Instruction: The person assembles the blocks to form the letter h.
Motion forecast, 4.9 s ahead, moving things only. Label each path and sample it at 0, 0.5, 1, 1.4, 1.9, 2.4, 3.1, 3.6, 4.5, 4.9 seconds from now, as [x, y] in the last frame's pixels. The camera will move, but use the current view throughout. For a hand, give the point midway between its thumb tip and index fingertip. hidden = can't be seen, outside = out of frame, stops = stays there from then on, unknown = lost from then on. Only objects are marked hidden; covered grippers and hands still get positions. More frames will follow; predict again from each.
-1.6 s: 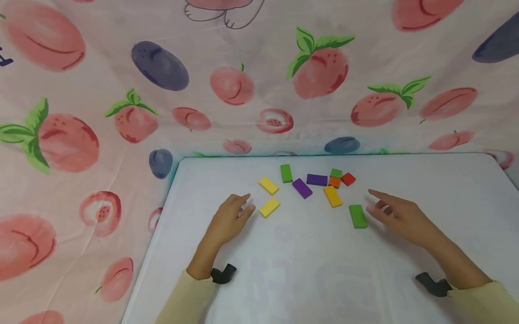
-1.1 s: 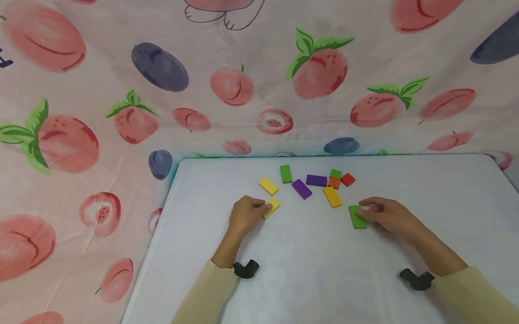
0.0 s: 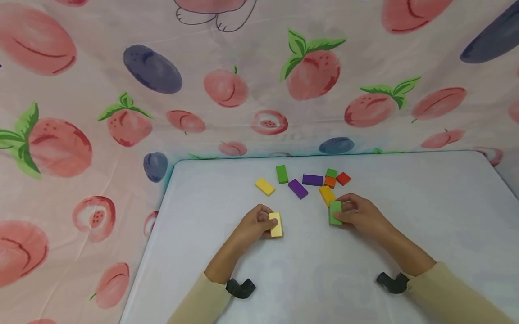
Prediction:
pale yellow rectangular block: [276, 225] [280, 238] [279, 240] [280, 241] stops
green rectangular block: [335, 212] [295, 210] [283, 213] [282, 215] [281, 217] stops
left hand: [277, 218] [280, 232] [280, 234] [279, 235] [277, 231] [278, 232] [278, 233] [278, 229] stops
right hand: [335, 208] [297, 205] [286, 208] [285, 209] [285, 213] stops

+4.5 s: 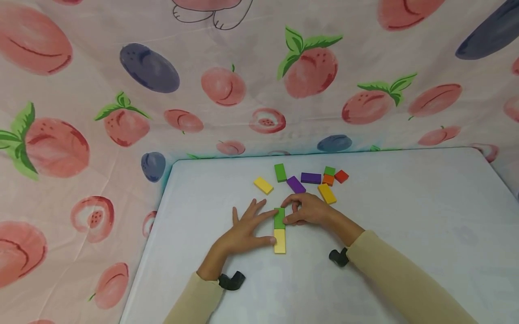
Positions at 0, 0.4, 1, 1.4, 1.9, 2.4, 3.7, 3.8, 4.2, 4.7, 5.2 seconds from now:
purple rectangular block: [296, 184] [296, 184] [296, 184] [296, 184] [296, 184] [295, 186] [298, 192] [296, 192] [288, 191] [284, 195] [282, 197]
right hand: [283, 214] [283, 214] [284, 215] [285, 211] [302, 186] [296, 184] [298, 186] [296, 186] [288, 186] [286, 190] [284, 192]

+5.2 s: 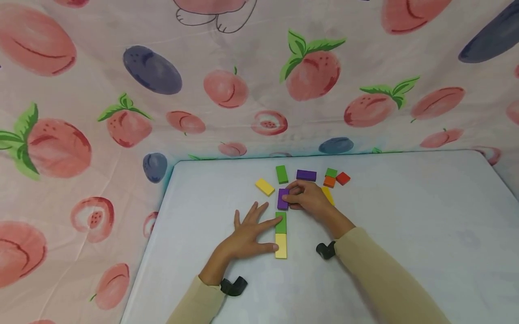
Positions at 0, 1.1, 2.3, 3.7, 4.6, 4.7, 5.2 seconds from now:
right hand: [285, 194] [285, 195] [283, 198] [283, 199] [283, 192] [284, 189] [274, 180]

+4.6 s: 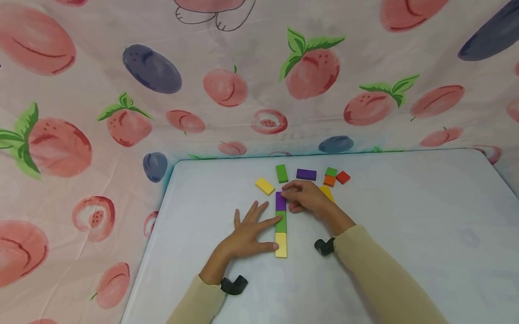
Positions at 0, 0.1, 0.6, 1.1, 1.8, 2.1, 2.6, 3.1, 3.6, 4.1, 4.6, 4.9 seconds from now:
light yellow rectangular block: [265, 186] [265, 186] [265, 186] [264, 186] [266, 182] [266, 183] [266, 185] [269, 183] [275, 181] [280, 180] stops
green rectangular block: [281, 173] [281, 173] [281, 173] [281, 173] [284, 164] stops
right hand: [283, 191] [284, 188] [274, 179] [268, 180] [271, 181] [271, 183] [271, 183] [270, 178] [275, 178] [281, 176] stops

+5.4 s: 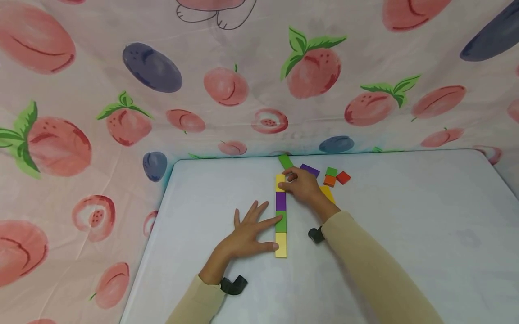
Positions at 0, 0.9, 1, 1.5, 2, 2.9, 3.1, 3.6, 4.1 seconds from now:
right hand: [282, 179] [283, 180] [283, 180] [283, 180] [283, 180] [294, 175] [305, 176] [326, 186] [328, 193]

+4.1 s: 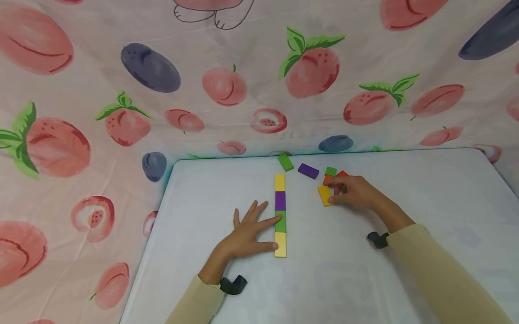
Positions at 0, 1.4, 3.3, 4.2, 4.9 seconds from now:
golden yellow rectangular block: [325, 196] [329, 213] [329, 241] stops
right hand: [327, 193] [328, 207] [328, 236] stops

